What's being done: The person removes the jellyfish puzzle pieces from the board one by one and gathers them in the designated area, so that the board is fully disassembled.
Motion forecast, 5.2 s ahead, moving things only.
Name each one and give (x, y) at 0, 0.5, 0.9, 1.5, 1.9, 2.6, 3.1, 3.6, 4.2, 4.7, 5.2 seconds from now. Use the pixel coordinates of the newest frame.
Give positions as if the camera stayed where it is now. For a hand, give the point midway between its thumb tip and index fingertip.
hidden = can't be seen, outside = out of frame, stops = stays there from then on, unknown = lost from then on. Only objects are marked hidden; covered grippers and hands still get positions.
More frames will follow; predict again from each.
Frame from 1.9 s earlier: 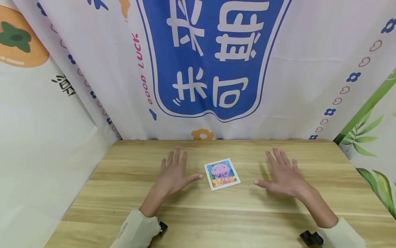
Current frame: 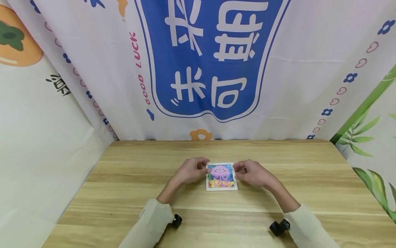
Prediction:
left hand: (204, 166) (205, 167) (203, 174) (205, 184) stops
right hand: (229, 173) (230, 173) (223, 166) (214, 167) (210, 167) (208, 169) stops

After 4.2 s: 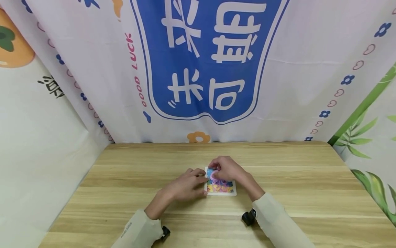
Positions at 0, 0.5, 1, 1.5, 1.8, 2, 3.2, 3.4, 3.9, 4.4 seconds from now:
blue corner puzzle piece with pink patch: (211, 173) (211, 173) (211, 173) (210, 172) (210, 172) (211, 172) (227, 173) (231, 172) (240, 171) (240, 167)
right hand: (205, 172) (205, 173) (204, 172) (204, 172) (206, 169) (207, 168) (223, 168) (226, 168) (236, 167) (234, 163)

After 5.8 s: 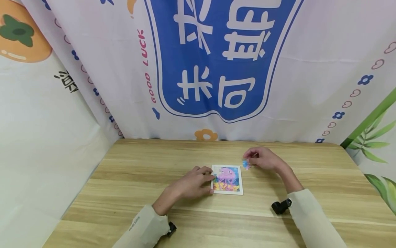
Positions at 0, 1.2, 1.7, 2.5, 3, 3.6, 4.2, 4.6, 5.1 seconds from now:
pink jellyfish face puzzle piece: (226, 172) (226, 172) (226, 172) (226, 172) (226, 171) (225, 172) (231, 171) (236, 170) (246, 169)
right hand: (240, 159) (222, 168) (221, 170) (221, 171) (221, 170) (222, 168) (226, 166) (231, 166) (239, 164)

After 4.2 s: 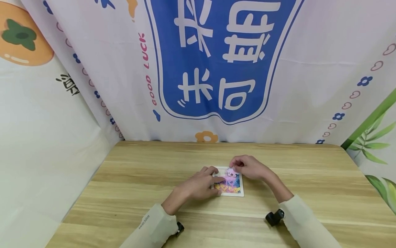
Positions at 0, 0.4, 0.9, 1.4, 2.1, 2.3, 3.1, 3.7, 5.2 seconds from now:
pink jellyfish face puzzle piece: (231, 173) (237, 171) (246, 170) (256, 167) (262, 166) (261, 167) (259, 167) (259, 167) hidden
left hand: (218, 185) (218, 184) (218, 184) (218, 185) (218, 185) (218, 185) (218, 185) (218, 185) (226, 187)
right hand: (227, 168) (232, 168) (240, 166) (250, 163) (256, 163) (255, 164) (253, 164) (252, 161) (230, 172)

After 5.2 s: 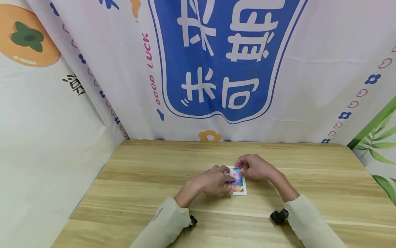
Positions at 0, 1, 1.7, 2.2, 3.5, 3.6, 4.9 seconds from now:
blue and pink corner puzzle piece: (238, 172) (238, 172) (238, 172) (237, 171) (245, 169) (247, 170) (275, 170)
right hand: (233, 171) (231, 174) (231, 172) (232, 169) (239, 166) (241, 165) (268, 165)

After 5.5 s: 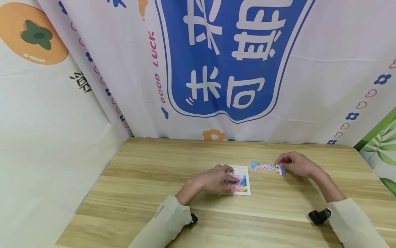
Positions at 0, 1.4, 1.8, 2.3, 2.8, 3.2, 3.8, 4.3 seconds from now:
left hand: (230, 186) (231, 185) (231, 185) (229, 185) (226, 184) (217, 185) (214, 189) (213, 190)

